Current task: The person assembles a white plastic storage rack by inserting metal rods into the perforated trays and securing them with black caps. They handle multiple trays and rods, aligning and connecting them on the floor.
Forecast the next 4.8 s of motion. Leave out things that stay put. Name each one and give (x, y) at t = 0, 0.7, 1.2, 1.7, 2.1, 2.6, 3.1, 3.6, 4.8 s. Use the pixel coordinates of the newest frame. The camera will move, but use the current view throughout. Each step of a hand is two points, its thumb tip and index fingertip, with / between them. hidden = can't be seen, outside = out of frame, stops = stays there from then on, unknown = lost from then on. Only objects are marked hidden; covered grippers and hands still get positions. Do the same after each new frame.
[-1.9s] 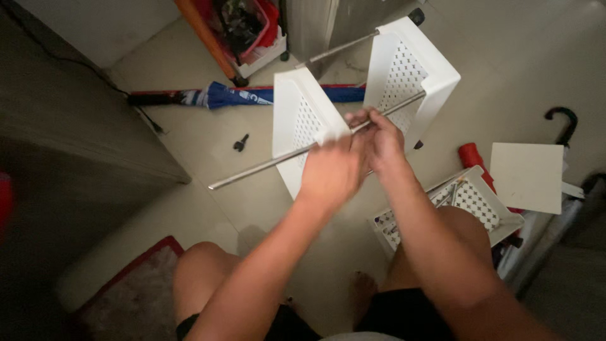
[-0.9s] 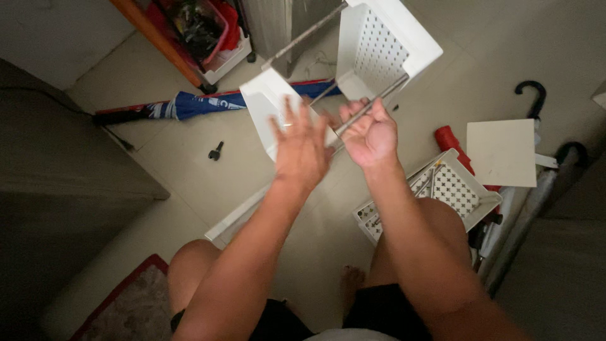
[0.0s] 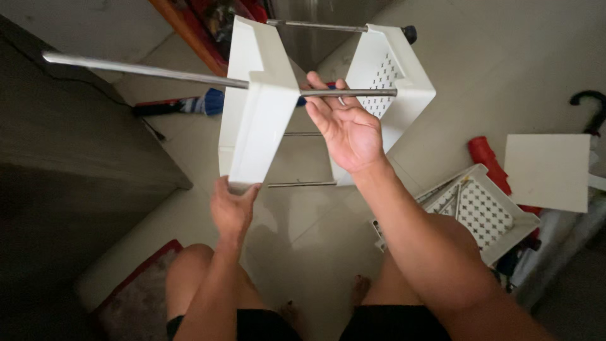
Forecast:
white wheeled tray with four metal rods: (386, 90) (317, 135) (318, 150) (300, 167) (277, 138) (277, 138) (277, 138) (277, 138) (232, 109)
white perforated tray with one metal rod: (254, 104) (268, 67) (296, 94) (290, 106) (256, 96) (251, 171) (277, 208) (328, 231) (394, 241)
left hand: (256, 186)/(228, 175) (261, 123)/(255, 108) (290, 154)/(292, 138) (376, 172)/(351, 148) (358, 142)/(360, 140) (363, 191)/(360, 183) (394, 234)/(384, 231) (334, 169)/(313, 133) (386, 141)/(389, 114)
right hand: (339, 106)/(338, 84) (380, 107)/(375, 115) (411, 118)/(417, 110) (400, 110)/(398, 97) (384, 131)/(367, 111) (348, 142)/(343, 136) (355, 142)/(343, 130) (399, 126)/(383, 132) (472, 204)/(489, 215)

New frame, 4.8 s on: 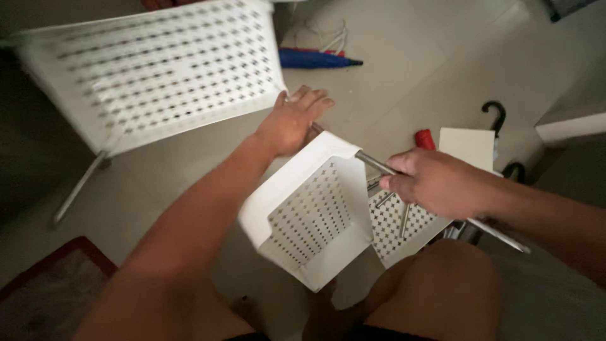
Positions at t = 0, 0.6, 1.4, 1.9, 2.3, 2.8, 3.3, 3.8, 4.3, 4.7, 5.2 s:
white wheeled tray with four metal rods: (166, 76) (180, 75) (180, 140) (220, 168) (239, 197) (243, 192) (240, 197) (246, 205) (241, 209) (243, 206) (249, 181)
white perforated tray with one metal rod: (311, 210) (325, 149) (348, 148) (361, 136) (361, 138) (358, 130) (351, 141) stops
left hand: (322, 129)/(326, 103) (295, 66)/(277, 70) (208, 60)/(203, 61) (221, 60)/(217, 71) (225, 84)/(228, 83) (233, 108)/(230, 102) (225, 104)/(222, 98) (232, 114)/(231, 105) (230, 111)/(231, 108) (233, 108)/(234, 105) (221, 194)/(199, 188)
right hand: (382, 184)/(397, 195) (383, 145)/(395, 154) (389, 136)/(395, 135) (364, 130)/(372, 128) (344, 135)/(349, 136) (307, 141)/(305, 132) (333, 152)/(337, 150) (307, 81)/(308, 77) (231, 72)/(227, 89) (253, 70)/(247, 90) (265, 84)/(270, 76)

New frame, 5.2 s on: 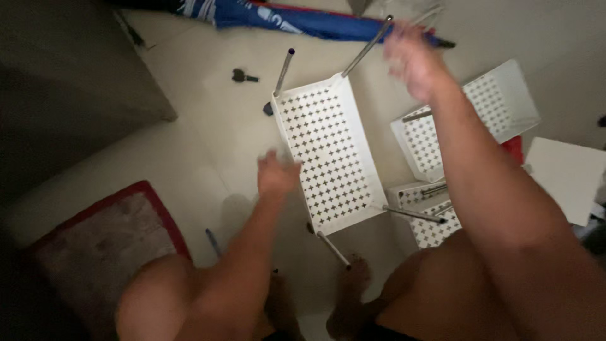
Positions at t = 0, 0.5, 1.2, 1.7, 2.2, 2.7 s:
white wheeled tray with four metal rods: (329, 153) (323, 143) (259, 151) (203, 142) (191, 127) (249, 106)
black caster wheel: (243, 76) (243, 76) (243, 76) (243, 76) (247, 91) outside
left hand: (298, 165)/(271, 153) (296, 170)/(292, 166) (257, 139)/(260, 131) (202, 143)/(206, 149) (186, 125)/(198, 135) (188, 49)/(214, 41)
right hand: (392, 40)/(390, 27) (347, 138)/(349, 122) (310, 115)/(313, 120) (261, 111)/(255, 90) (271, 108)/(271, 97) (336, 38)/(347, 7)

